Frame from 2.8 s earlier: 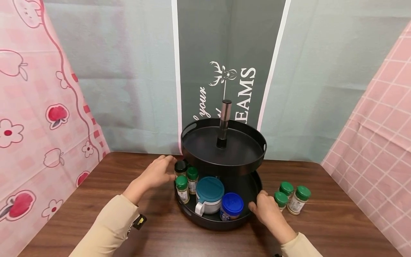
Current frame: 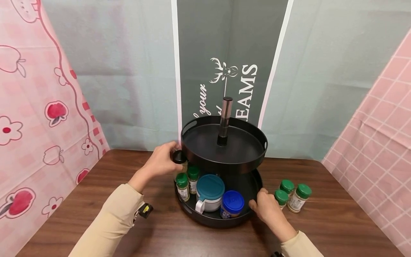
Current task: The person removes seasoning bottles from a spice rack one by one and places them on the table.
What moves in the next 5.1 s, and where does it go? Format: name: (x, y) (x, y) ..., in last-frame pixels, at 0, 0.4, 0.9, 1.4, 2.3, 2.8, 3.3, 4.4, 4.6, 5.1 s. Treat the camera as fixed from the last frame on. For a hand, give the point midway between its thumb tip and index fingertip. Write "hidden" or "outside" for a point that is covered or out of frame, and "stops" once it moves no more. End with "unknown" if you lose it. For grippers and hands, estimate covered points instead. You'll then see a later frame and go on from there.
black-lidded glass spice jar: (180, 162) (180, 162) (170, 167) (159, 171) (141, 184) (133, 188) stops
left hand: (184, 161) (184, 162) (173, 161) (161, 167) (139, 181) (131, 185) (131, 185) (137, 178) (140, 174) (151, 172)

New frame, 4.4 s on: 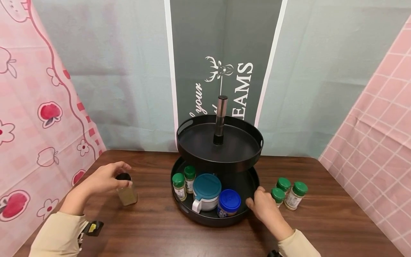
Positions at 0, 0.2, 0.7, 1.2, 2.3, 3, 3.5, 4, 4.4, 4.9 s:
green-capped seasoning bottle: (180, 186) (180, 186) (180, 186) (180, 186) (180, 186) (180, 187) (180, 187) (179, 183) (175, 177) (173, 176)
left hand: (133, 179) (136, 174) (147, 172) (158, 176) (179, 180) (187, 183) (186, 183) (185, 177) (181, 172) (180, 170)

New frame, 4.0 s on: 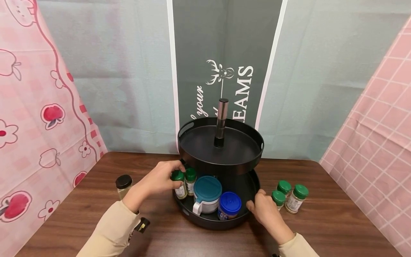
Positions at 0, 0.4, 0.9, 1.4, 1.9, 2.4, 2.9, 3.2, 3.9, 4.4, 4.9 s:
green-capped seasoning bottle: (180, 184) (176, 179) (174, 178) (171, 177) (164, 177) (156, 179) (150, 182) (149, 182) (146, 183) (145, 183) (143, 186)
left hand: (185, 179) (182, 173) (181, 172) (179, 171) (171, 171) (163, 174) (158, 176) (156, 177) (152, 177) (155, 175) (157, 174)

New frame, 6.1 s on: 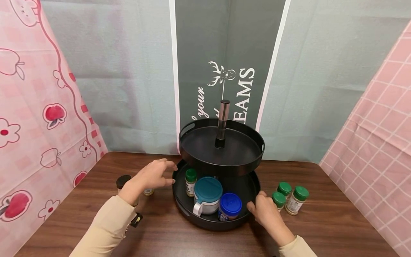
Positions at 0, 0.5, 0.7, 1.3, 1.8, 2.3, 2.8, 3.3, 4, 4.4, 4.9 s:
green-capped seasoning bottle: (191, 183) (191, 183) (191, 183) (191, 181) (192, 182) (191, 181) (187, 177) (184, 176) (170, 171) (164, 170) (163, 173)
left hand: (178, 177) (187, 177) (190, 177) (198, 178) (200, 178) (198, 177) (194, 172) (189, 171) (176, 167) (169, 166) (168, 169)

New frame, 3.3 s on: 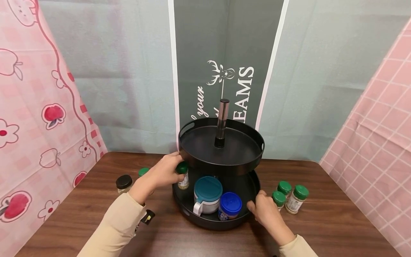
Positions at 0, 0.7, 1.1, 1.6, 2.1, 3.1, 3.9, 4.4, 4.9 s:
green-capped seasoning bottle: (183, 176) (169, 171) (163, 169) (162, 173) (165, 178) (166, 182) stops
left hand: (189, 171) (175, 167) (169, 166) (168, 169) (170, 174) (170, 180) (172, 175) (173, 175) (178, 181)

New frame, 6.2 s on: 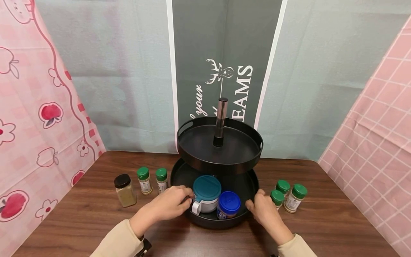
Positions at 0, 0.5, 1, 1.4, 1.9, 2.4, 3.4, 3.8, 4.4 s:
teal-lidded seasoning pot with handle: (207, 193) (207, 193) (207, 193) (207, 193) (206, 191) (206, 190) (205, 185) (201, 185) (180, 184)
left hand: (195, 203) (201, 210) (200, 208) (201, 208) (199, 203) (197, 200) (195, 196) (191, 196) (168, 196)

